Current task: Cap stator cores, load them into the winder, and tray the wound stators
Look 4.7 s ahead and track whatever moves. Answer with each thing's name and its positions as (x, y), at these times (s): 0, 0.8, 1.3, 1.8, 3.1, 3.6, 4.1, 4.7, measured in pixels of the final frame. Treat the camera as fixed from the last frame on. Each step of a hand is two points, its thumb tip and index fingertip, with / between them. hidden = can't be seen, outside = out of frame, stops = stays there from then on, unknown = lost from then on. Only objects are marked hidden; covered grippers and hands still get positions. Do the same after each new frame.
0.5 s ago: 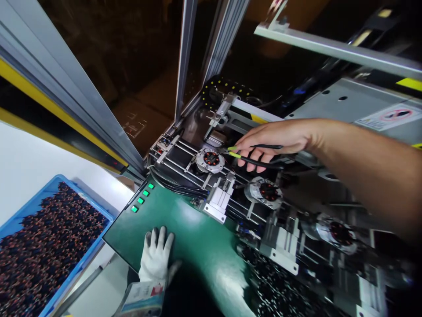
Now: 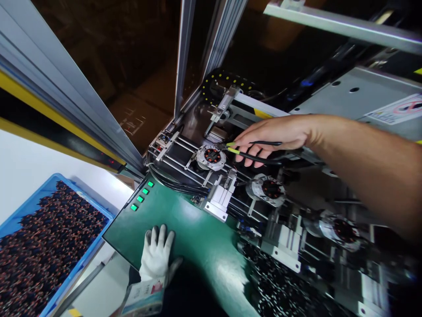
wire cutters with black and yellow handles: (240, 151) (229, 148) (227, 150) (350, 196) (321, 196) (309, 194) outside outside
right hand: (233, 145)/(235, 155) (222, 144)/(221, 154) (217, 147)/(220, 156) (349, 197)/(334, 199) (310, 187)/(319, 205) (296, 186)/(304, 202) outside outside

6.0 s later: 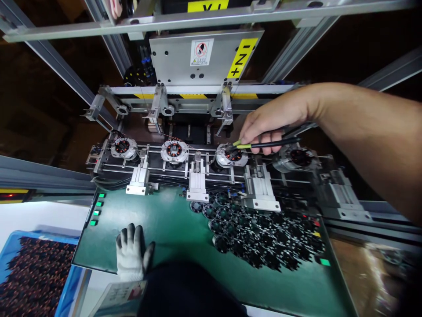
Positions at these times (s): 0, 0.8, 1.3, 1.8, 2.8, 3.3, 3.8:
wire cutters with black and yellow handles: (251, 144) (353, 145) (335, 141) (347, 149) (336, 150) (331, 150) (324, 147)
right hand: (240, 144)/(249, 153) (351, 139)/(352, 150) (336, 140)/(331, 150) (345, 145)/(342, 154) (322, 144)/(333, 153) (317, 141)/(327, 154) (321, 148)/(321, 156)

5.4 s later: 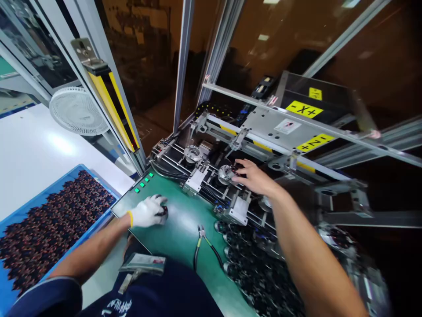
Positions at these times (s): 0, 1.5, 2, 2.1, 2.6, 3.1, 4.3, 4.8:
copper-wound stator: (237, 169) (179, 219) stops
copper-wound stator: hidden (281, 203) (218, 212) (206, 214) (149, 223) (164, 219) stops
copper-wound stator: (338, 237) (341, 236) (282, 287) (239, 279) (175, 226) (172, 231) stops
left hand: (164, 220)/(163, 216) (291, 223)/(274, 204) (299, 217)/(283, 211) (301, 219)/(286, 213) (153, 235)/(150, 229) (171, 227)/(171, 212) (153, 221)/(151, 208) (154, 221)/(152, 208)
right hand: (230, 178)/(232, 181) (345, 254)/(334, 239) (279, 292)/(261, 277) (238, 285)/(227, 276) (175, 236)/(171, 234) (234, 285)/(236, 277) (194, 152)/(194, 152) (196, 154)/(193, 151)

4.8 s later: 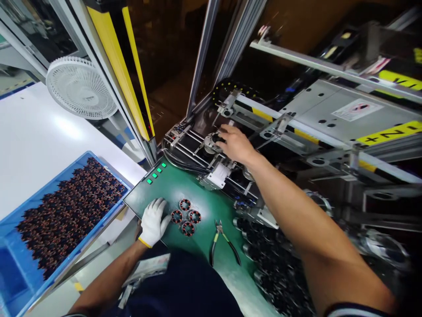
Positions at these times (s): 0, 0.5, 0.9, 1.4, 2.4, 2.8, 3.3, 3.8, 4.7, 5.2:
black-capped unwound stator core: hidden hidden hidden (261, 256) (265, 166) (260, 166) (265, 167) stops
black-capped unwound stator core: hidden hidden hidden hidden hidden hidden hidden (278, 287) (333, 202) (322, 203)
right hand: (218, 144)/(214, 141) (210, 192)/(201, 175) (259, 278)/(262, 266) (249, 258)/(246, 258) (263, 174)/(259, 172) (273, 187)/(259, 170) (300, 266)/(309, 256) (263, 290)/(260, 285) (328, 211)/(318, 205) (335, 224)/(314, 207)

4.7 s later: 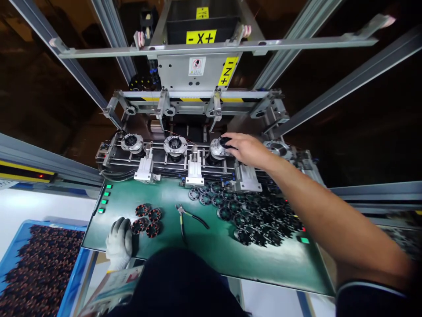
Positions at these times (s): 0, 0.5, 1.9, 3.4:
black-capped unwound stator core: hidden hidden (293, 153) (283, 145)
right hand: (227, 149)/(222, 149) (236, 155)/(222, 151) (289, 165)/(286, 163) (289, 152)/(277, 149)

